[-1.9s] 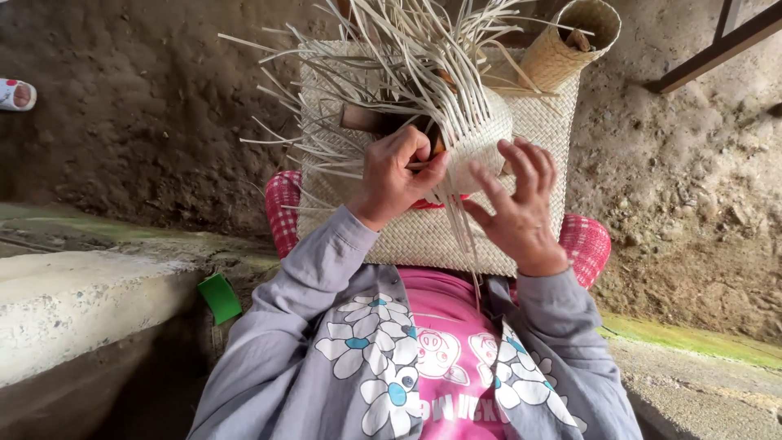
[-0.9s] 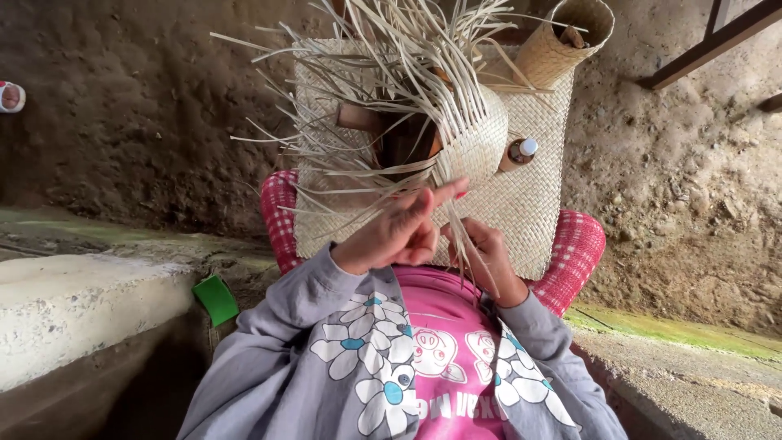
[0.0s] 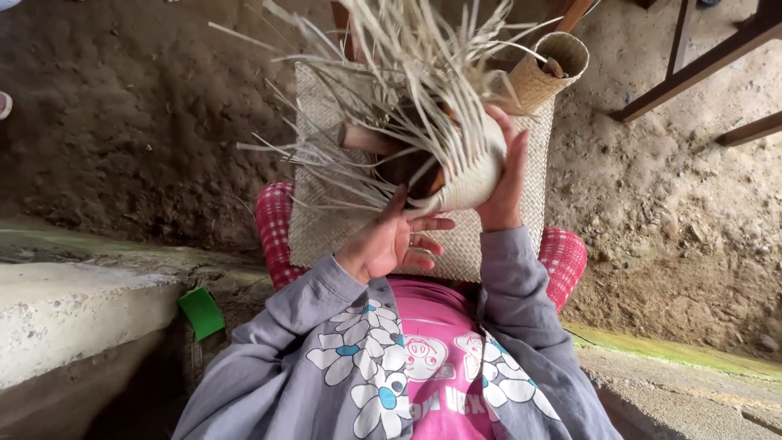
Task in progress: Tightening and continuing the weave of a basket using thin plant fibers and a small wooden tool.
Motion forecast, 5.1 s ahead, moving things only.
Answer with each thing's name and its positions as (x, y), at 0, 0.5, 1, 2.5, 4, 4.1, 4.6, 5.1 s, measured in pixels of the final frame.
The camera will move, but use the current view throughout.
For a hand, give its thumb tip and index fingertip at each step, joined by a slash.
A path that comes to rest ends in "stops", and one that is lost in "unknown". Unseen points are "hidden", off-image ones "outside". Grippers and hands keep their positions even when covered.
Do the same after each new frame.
partly woven fiber basket on a wooden mold: (442, 149) (448, 152) (441, 160) (439, 174) (440, 186) (441, 187) (434, 200) (429, 200)
left hand: (403, 182)/(448, 210) (376, 156)/(389, 134) (409, 184)/(414, 162) (372, 124)/(374, 142) (322, 154)/(324, 157) (388, 214)/(388, 202) (404, 201)/(408, 187) (424, 188)/(422, 181)
right hand: (532, 132)/(490, 104) (522, 165)/(532, 108) (498, 166)/(509, 137) (510, 199)/(509, 171) (512, 203)/(511, 167) (507, 205)/(512, 167) (490, 226)/(493, 216) (491, 226)/(492, 217)

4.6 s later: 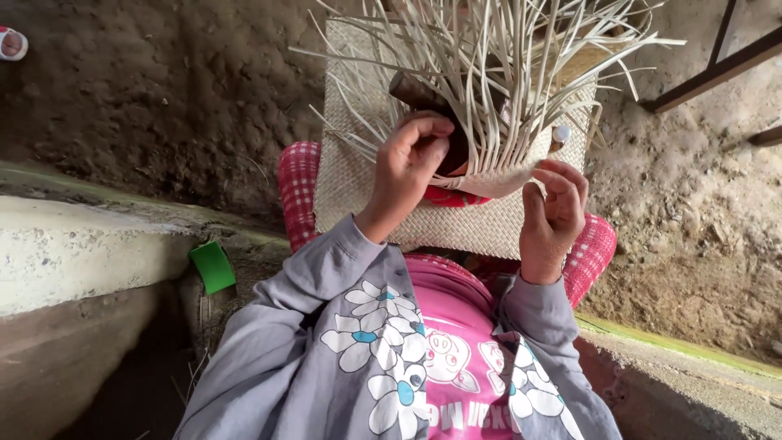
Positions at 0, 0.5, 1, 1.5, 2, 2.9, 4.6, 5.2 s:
partly woven fiber basket on a wooden mold: (479, 144) (478, 140) (467, 137) (450, 130) (456, 132) (446, 128) (470, 132) (470, 132)
left hand: (446, 144)/(452, 129) (474, 126)/(470, 121) (447, 129)/(444, 121) (422, 124)/(425, 118) (455, 148)/(442, 140) (457, 128)/(457, 129) unknown
right hand: (530, 182)/(535, 170) (531, 182)/(535, 171) (475, 145)/(472, 133) (497, 57)/(491, 78) (520, 61)/(522, 76) (452, 100)/(448, 101) (654, 225)/(677, 221) (633, 233)/(657, 227)

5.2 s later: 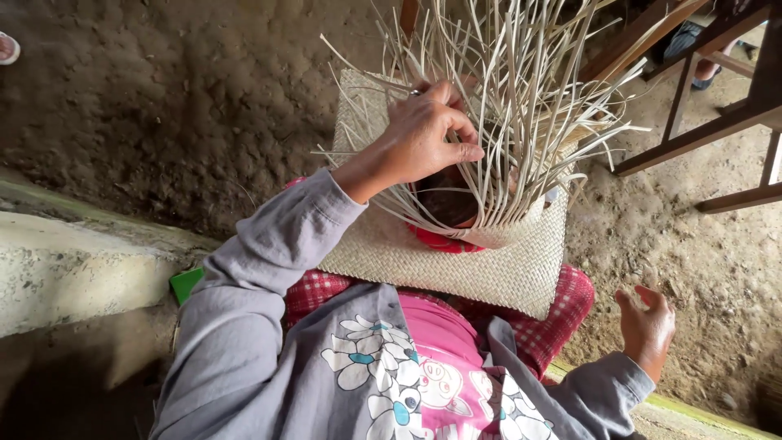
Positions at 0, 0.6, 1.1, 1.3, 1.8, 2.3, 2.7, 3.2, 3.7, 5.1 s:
partly woven fiber basket on a wooden mold: (481, 186) (481, 186) (481, 186) (481, 186) (481, 186) (481, 186) (486, 197) (484, 197) (498, 203) (478, 201)
left hand: (481, 159)/(469, 147) (273, 57)/(273, 57) (455, 154)/(460, 135) (478, 155)/(496, 125) (456, 93)/(444, 100) (443, 206)/(433, 188) (488, 234)/(480, 213) (485, 233)/(472, 236) (518, 238)/(500, 234) (543, 228)/(541, 202)
right hand: (619, 291)/(638, 286) (610, 291)/(627, 285) (600, 279)/(617, 272) (599, 286)/(617, 279) (588, 285)/(602, 279) (588, 247)/(591, 245) (540, 220)/(536, 221) (561, 196)/(533, 202) (564, 218)/(565, 229) (525, 221)/(527, 215)

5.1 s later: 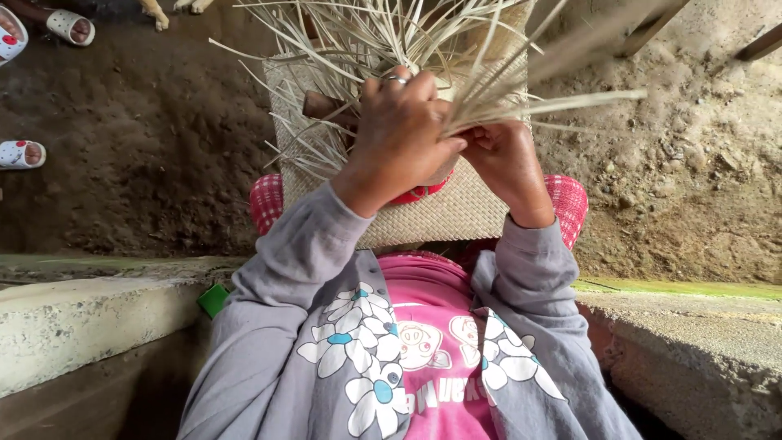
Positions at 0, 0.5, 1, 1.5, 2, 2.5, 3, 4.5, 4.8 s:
partly woven fiber basket on a wooden mold: (413, 137) (410, 131) (410, 128) (412, 126) (403, 124) (395, 127) (391, 124) (389, 120) (393, 117)
left hand: (461, 140)/(447, 112) (476, 107)/(448, 109) (469, 126)/(475, 41) (464, 88)/(466, 20) (487, 301)/(507, 288) (376, 179)/(373, 166) (370, 174)/(363, 174) (376, 166)/(365, 180) (382, 164)/(363, 179)
right hand: (449, 139)/(449, 133) (446, 139)/(446, 129) (453, 121)/(454, 106) (543, 114)/(558, 113) (443, 152)/(443, 133) (423, 158)/(422, 146) (422, 162)/(421, 147) (386, 177)/(393, 172) (381, 171)/(391, 157)

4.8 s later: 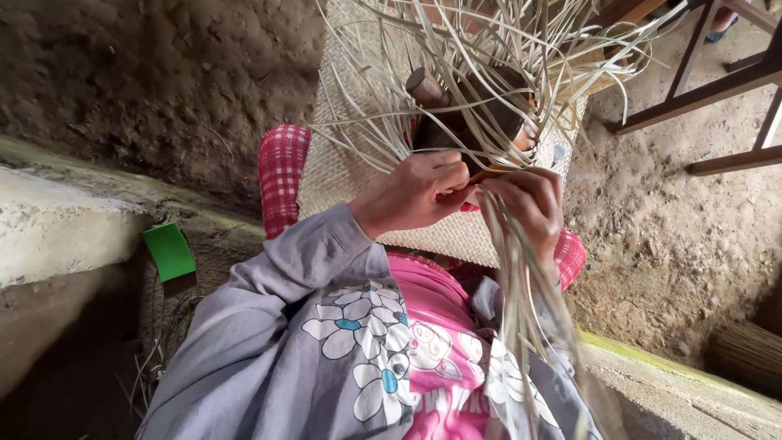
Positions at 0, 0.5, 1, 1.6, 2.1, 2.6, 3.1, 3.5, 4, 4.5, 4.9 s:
partly woven fiber basket on a wooden mold: (479, 134) (475, 140) (477, 137) (479, 136) (476, 135) (478, 138) (495, 145) (496, 142) (509, 145) (502, 147) (503, 150)
left hand: (474, 188)/(449, 196) (474, 190)/(449, 191) (476, 193)/(451, 190) (483, 191)/(452, 186) (485, 181)/(491, 170) (486, 183)/(487, 172) (493, 184)/(512, 149) (496, 178)/(518, 160) (507, 182)/(537, 170) (510, 187)/(528, 170) (524, 188)/(534, 167)
right hand: (472, 195)/(489, 185) (465, 214)/(469, 215) (485, 194)/(482, 191) (482, 201)/(485, 203) (482, 205)/(491, 205) (484, 211)/(492, 212) (502, 206)/(506, 194) (504, 203)/(505, 206) (523, 187)/(518, 181) (504, 210)/(502, 209) (520, 185)/(519, 179)

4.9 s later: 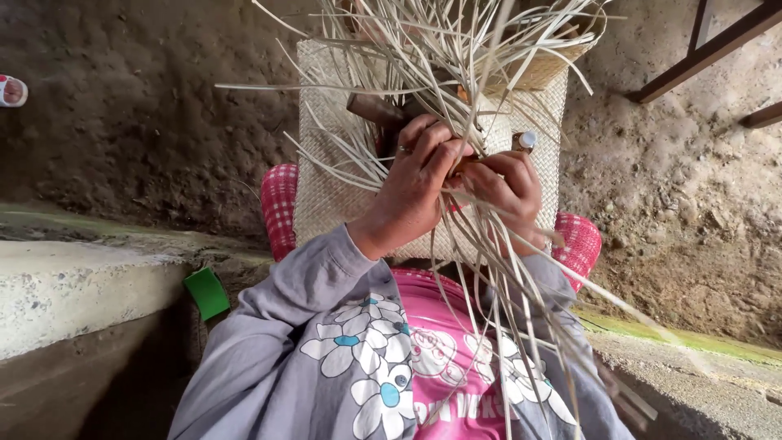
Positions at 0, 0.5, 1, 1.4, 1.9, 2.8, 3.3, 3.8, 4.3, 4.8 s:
partly woven fiber basket on a wooden mold: (445, 142) (452, 141) (456, 138) (457, 135) (461, 134) (475, 129) (463, 134) (453, 144) (446, 147) (438, 161)
left hand: (473, 174)/(472, 152) (470, 169)/(473, 147) (452, 173)/(472, 149) (465, 163)/(477, 142) (447, 164)/(478, 140) (464, 161)/(479, 138) (467, 164)/(472, 136) (523, 128)/(538, 94) (518, 99)/(568, 62) (561, 107)/(587, 7)
right hand: (473, 172)/(472, 167) (475, 172)/(469, 163) (477, 194)/(473, 189) (483, 192)/(484, 178) (486, 162)/(485, 162) (504, 154)/(500, 156) (513, 187)/(510, 189) (473, 224)/(461, 206) (452, 244)/(415, 246) (473, 194)/(498, 140)

